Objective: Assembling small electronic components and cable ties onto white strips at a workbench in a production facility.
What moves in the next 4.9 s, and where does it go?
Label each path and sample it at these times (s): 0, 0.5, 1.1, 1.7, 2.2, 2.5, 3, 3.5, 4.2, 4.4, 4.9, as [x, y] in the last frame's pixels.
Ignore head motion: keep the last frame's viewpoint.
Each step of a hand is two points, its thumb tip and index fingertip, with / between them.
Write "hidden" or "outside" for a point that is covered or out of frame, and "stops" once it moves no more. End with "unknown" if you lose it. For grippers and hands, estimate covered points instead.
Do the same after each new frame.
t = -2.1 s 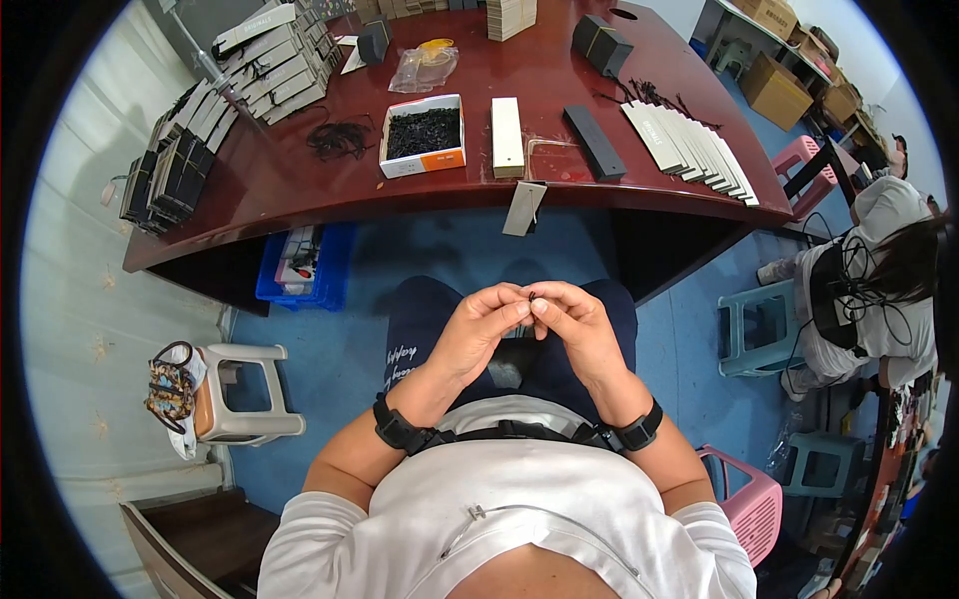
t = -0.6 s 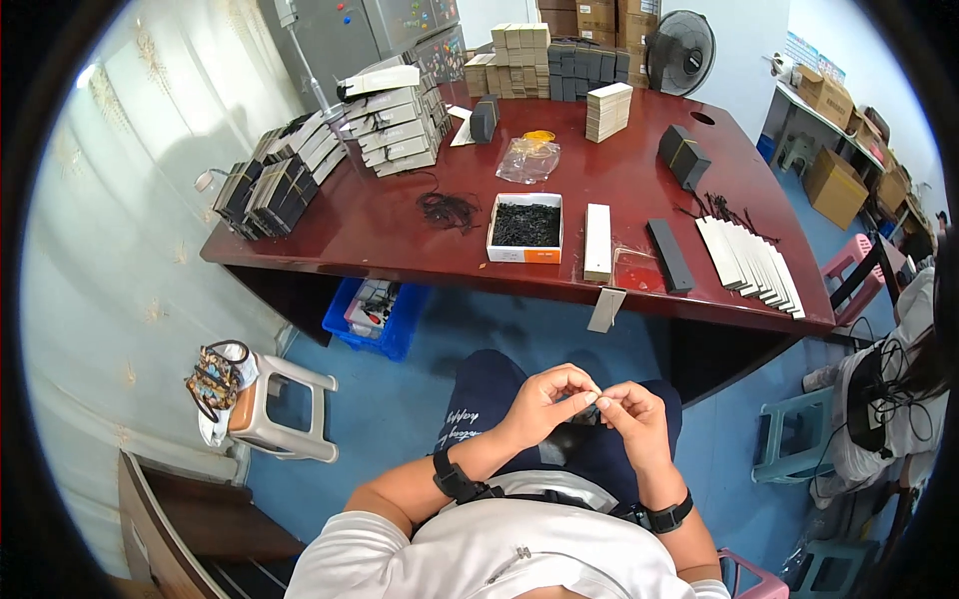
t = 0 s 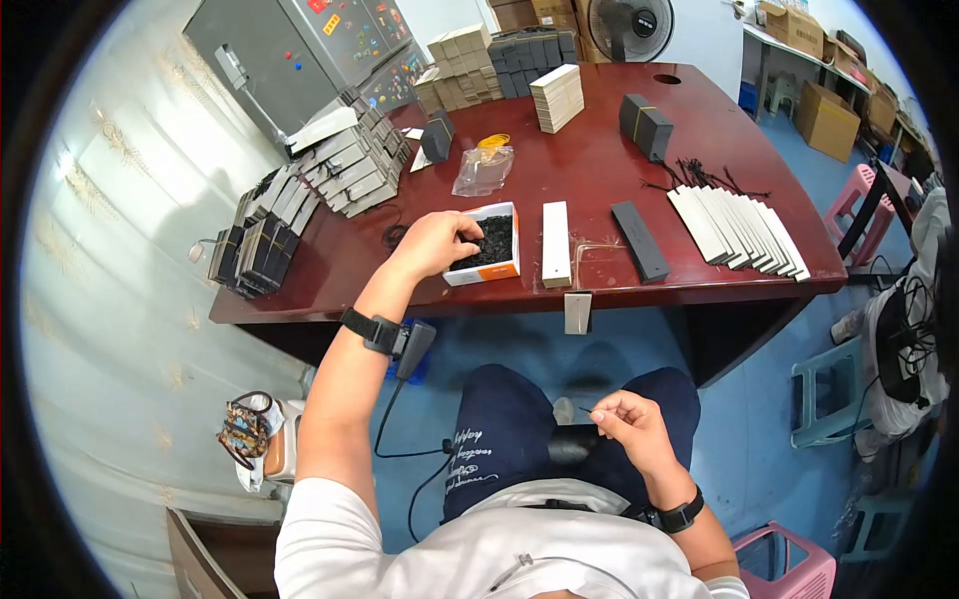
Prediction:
thin black cord: [589, 410] [588, 412] [596, 410] [596, 407] [594, 409] [607, 401] hidden hidden hidden hidden hidden
small black fastener pin: hidden [478, 227] [466, 268] [593, 414] [592, 417] hidden hidden hidden hidden hidden hidden
left hand: [474, 244]/[475, 233] [475, 234]/[472, 231] [470, 270]/[482, 253] [589, 415]/[590, 389] [593, 420]/[592, 390] [561, 382]/[563, 363] [353, 204]/[332, 174] [358, 188]/[339, 156] [353, 184]/[334, 154] [350, 185]/[333, 156] [363, 227]/[359, 207]
right hand: [595, 415]/[594, 416] [594, 418]/[594, 418] [602, 414]/[600, 414] [602, 410]/[601, 412] [599, 413]/[599, 415] [610, 407]/[609, 409] [636, 400]/[639, 401] [639, 400]/[641, 405] [639, 402]/[642, 405] [641, 401]/[643, 405] [637, 398]/[637, 400]

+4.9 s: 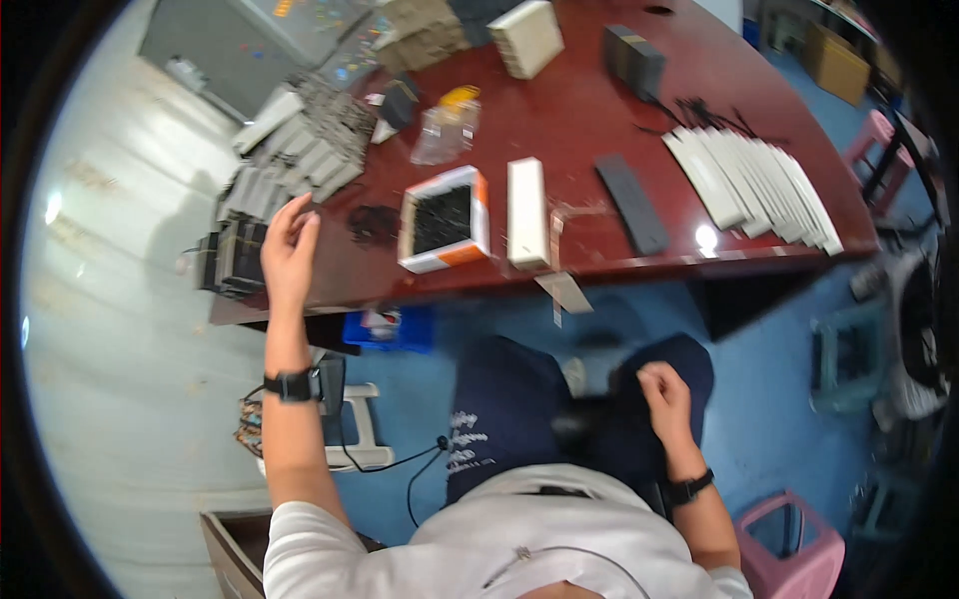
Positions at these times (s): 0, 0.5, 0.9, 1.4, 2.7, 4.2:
thin black cord: hidden [610, 386] [578, 396] [574, 406] [577, 401] [578, 409]
small black fastener pin: hidden [604, 408] [576, 409] stops
left hand: [317, 221]/[311, 199] [590, 410]/[600, 405] [568, 414]/[569, 416] [562, 415]/[560, 411] [574, 414]/[568, 409] [569, 412]/[559, 410]
right hand: [641, 376]/[642, 378] [617, 391]/[613, 389] [586, 403]/[584, 398] [584, 409]/[585, 403] [582, 406]/[583, 403] [589, 407]/[595, 416]

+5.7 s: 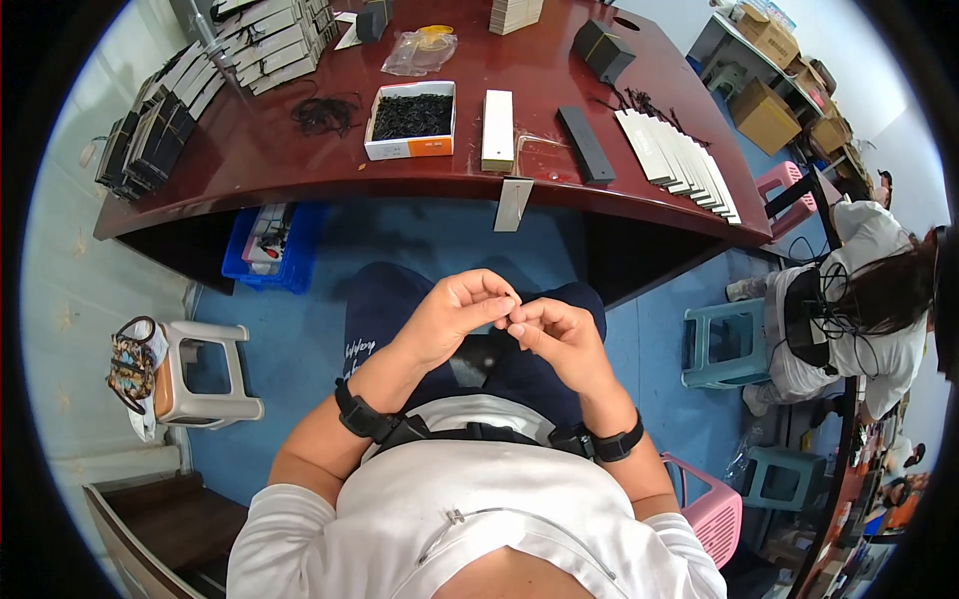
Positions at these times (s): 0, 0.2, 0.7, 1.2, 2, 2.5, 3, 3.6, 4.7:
thin black cord: [511, 304] [511, 319] [512, 306] [513, 308] [508, 300] [517, 300] [493, 280] [488, 293] [505, 223]
left hand: [506, 302]/[511, 303] [504, 311]/[508, 307] [511, 319]/[513, 318] [508, 319]/[511, 316] [506, 305]/[496, 300] [512, 304]/[499, 302] [503, 311]/[493, 309] [493, 306]/[489, 304] [502, 213]/[508, 219]
right hand: [516, 326]/[515, 324] [533, 318]/[542, 315] [527, 325]/[523, 313] [529, 318]/[531, 315] [519, 325]/[519, 319] [525, 314]/[527, 308] [515, 313]/[511, 313] [535, 316]/[540, 314] [539, 283]/[542, 285]

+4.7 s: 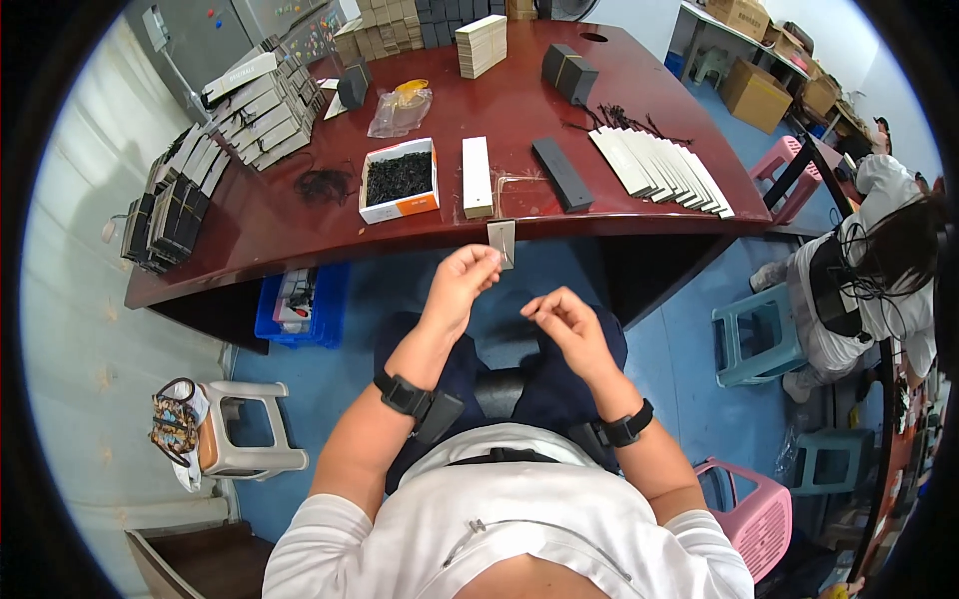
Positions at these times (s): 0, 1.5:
thin black cord: [499, 262] [520, 269]
white paper hang tag: [502, 243] [528, 316]
left hand: [494, 254]/[501, 258] [520, 259]/[523, 284]
right hand: [539, 313]/[543, 315] [558, 359]/[560, 355]

